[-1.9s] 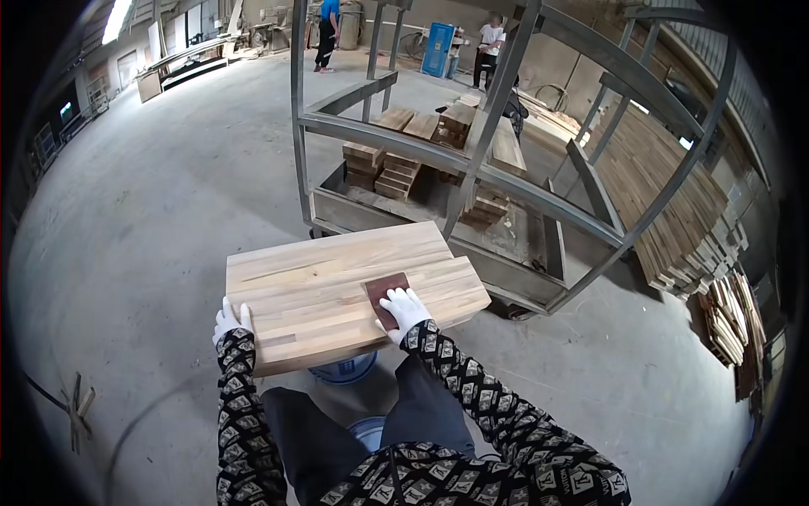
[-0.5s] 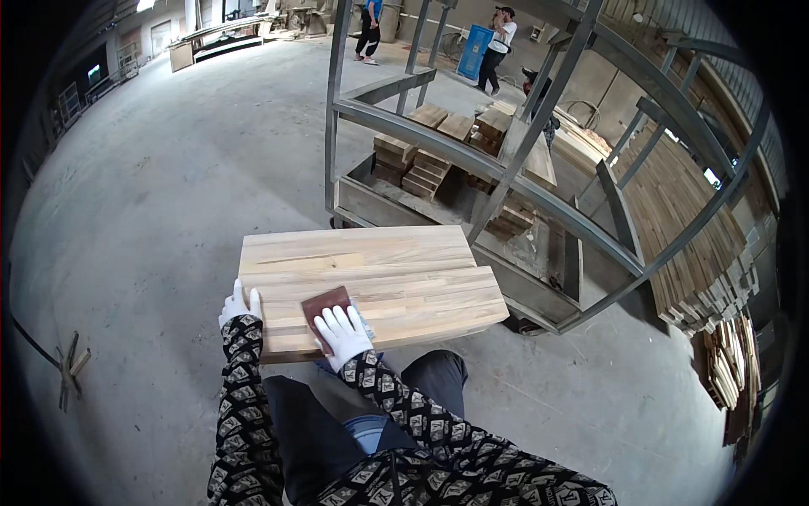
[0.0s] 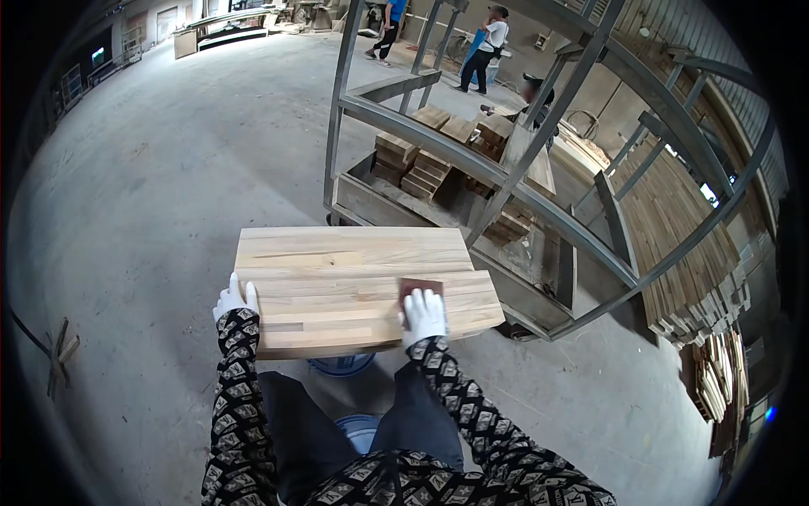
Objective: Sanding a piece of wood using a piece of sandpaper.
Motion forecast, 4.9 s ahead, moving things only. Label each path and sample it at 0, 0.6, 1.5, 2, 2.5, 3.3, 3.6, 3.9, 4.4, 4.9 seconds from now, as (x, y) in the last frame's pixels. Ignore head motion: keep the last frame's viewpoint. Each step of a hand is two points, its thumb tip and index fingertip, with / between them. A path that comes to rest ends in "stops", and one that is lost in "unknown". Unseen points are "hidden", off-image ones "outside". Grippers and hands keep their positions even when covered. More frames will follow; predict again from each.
reddish-brown sandpaper: (421, 300) (453, 292) (460, 293) (343, 313) (419, 295) (410, 304) (331, 321) (466, 295) (344, 311) (422, 288)
right hand: (399, 319)/(407, 297) (430, 309)/(438, 290) (436, 305)/(443, 289) (326, 338)/(330, 312) (399, 305)/(404, 294) (387, 320)/(395, 300) (314, 345)/(316, 324) (438, 309)/(446, 293) (334, 339)/(332, 315) (400, 303)/(407, 286)

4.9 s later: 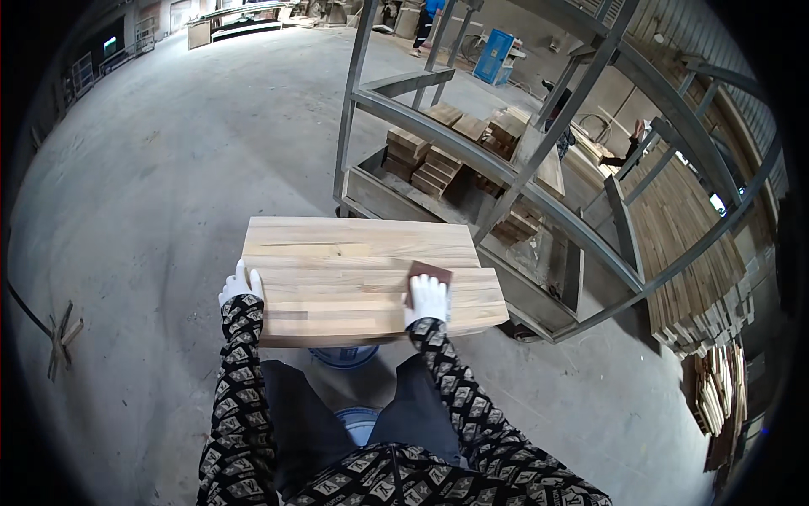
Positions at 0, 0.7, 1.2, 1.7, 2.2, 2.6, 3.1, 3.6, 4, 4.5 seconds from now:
reddish-brown sandpaper: (429, 283) (466, 284) (405, 284) (355, 277) (485, 273) (361, 292) (484, 281) (432, 292) (357, 300) (466, 293)
right hand: (406, 297)/(414, 282) (441, 290)/(449, 279) (391, 301)/(391, 285) (339, 293)/(344, 281) (461, 281)/(466, 267) (352, 311)/(353, 292) (460, 287)/(469, 276) (413, 311)/(416, 291) (341, 322)/(346, 302) (441, 308)/(446, 294)

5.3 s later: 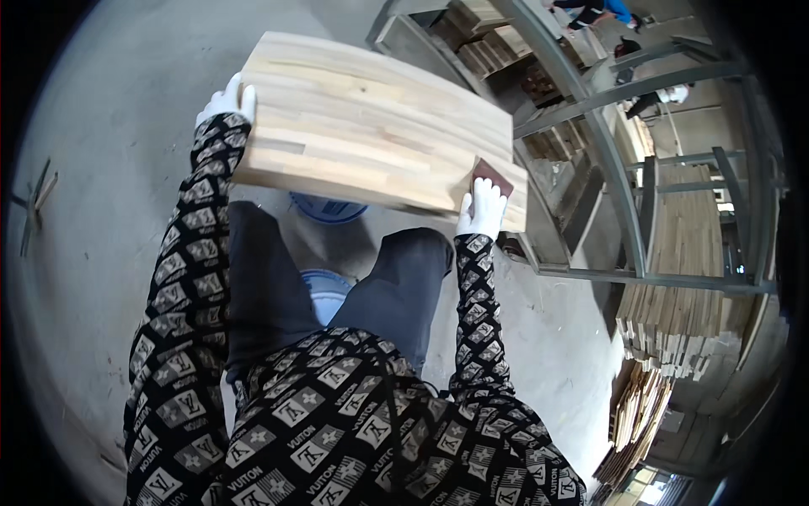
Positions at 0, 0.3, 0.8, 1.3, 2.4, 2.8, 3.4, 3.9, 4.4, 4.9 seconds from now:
reddish-brown sandpaper: (489, 186) (410, 166) (492, 189) (358, 157) (507, 190) (360, 153) (466, 168) (483, 168) (359, 133) (519, 182)
right hand: (461, 197)/(473, 176) (378, 184)/(396, 157) (466, 195)/(479, 179) (339, 179)/(344, 150) (480, 194)/(492, 180) (345, 172)/(350, 146) (437, 176)/(449, 162) (459, 180)/(468, 162) (350, 149)/(356, 127) (498, 182)/(509, 173)

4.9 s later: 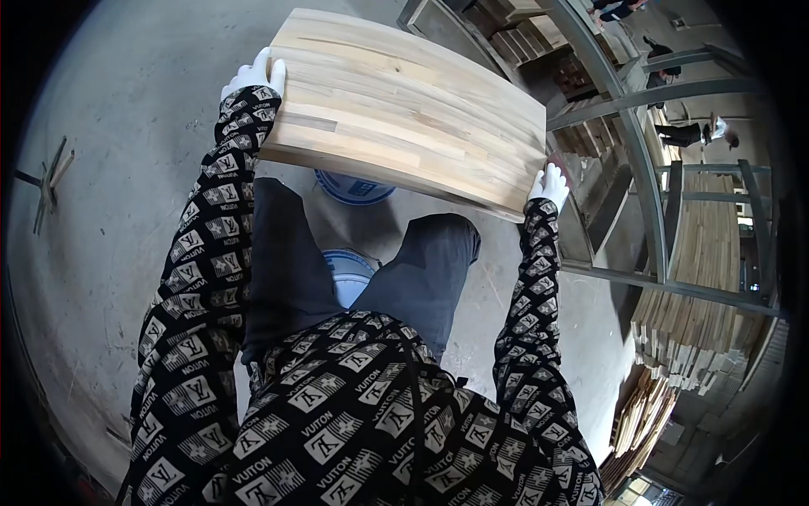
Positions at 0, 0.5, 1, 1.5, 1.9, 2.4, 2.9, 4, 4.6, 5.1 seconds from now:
reddish-brown sandpaper: (554, 172) (460, 141) (479, 145) (554, 188) (426, 136) (529, 168) (495, 153) (504, 150) (516, 166) (390, 121)
right hand: (532, 171)/(543, 162) (441, 166)/(446, 137) (451, 161)/(463, 139) (528, 192)/(540, 179) (405, 159)/(415, 129) (499, 171)/(513, 156) (471, 164)/(480, 143) (467, 155)/(482, 144) (478, 167)/(498, 150) (363, 150)/(375, 117)

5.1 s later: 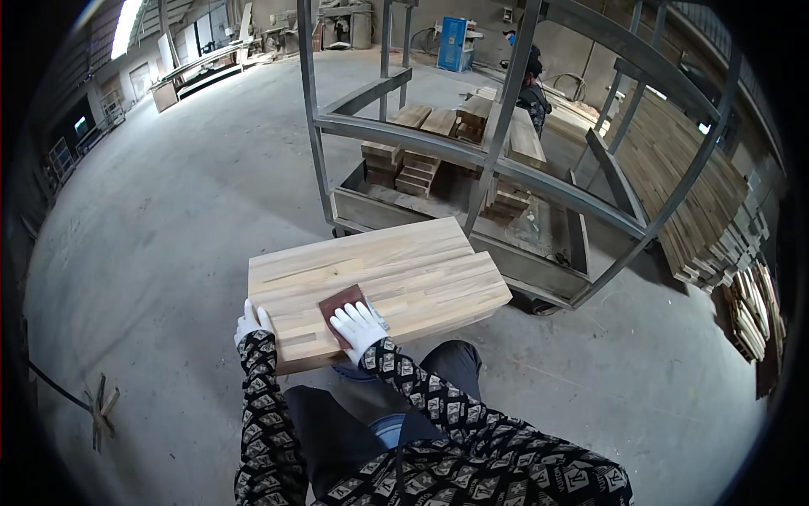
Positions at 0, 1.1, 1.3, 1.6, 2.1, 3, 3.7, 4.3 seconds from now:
reddish-brown sandpaper: (346, 312) (452, 276) (450, 276) (351, 309) (451, 276) (401, 289) (437, 280) (461, 273)
right hand: (342, 341)/(335, 316) (430, 295)/(432, 277) (423, 295)/(430, 273) (348, 336)/(341, 312) (422, 295)/(427, 273) (380, 315)/(382, 287) (414, 298)/(420, 277) (435, 294)/(439, 273)

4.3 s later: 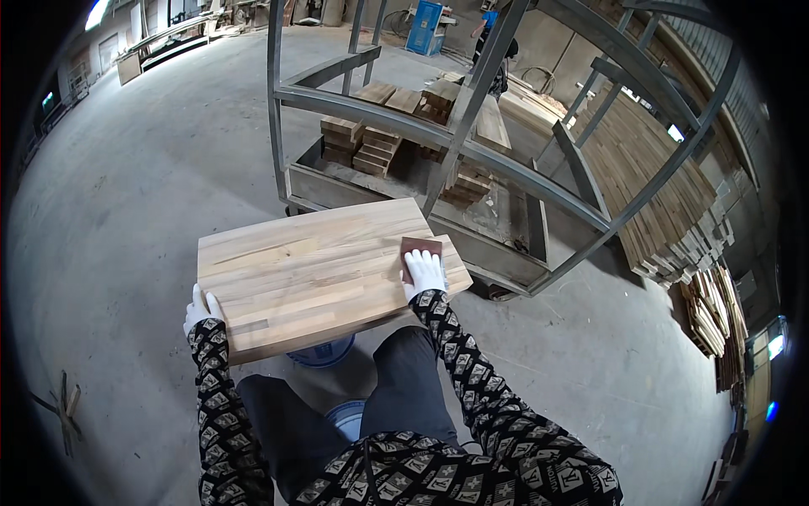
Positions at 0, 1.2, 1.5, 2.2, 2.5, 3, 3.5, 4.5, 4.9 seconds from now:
reddish-brown sandpaper: (421, 257) (309, 292) (386, 266) (374, 271) (391, 262) (374, 272) (323, 290) (312, 300) (431, 257)
right hand: (393, 278)/(398, 256) (296, 319)/(297, 290) (362, 288)/(365, 266) (354, 297)/(354, 272) (362, 284)/(371, 256) (356, 297)/(357, 271) (313, 315)/(313, 285) (312, 328)/(303, 299) (400, 276)/(409, 255)

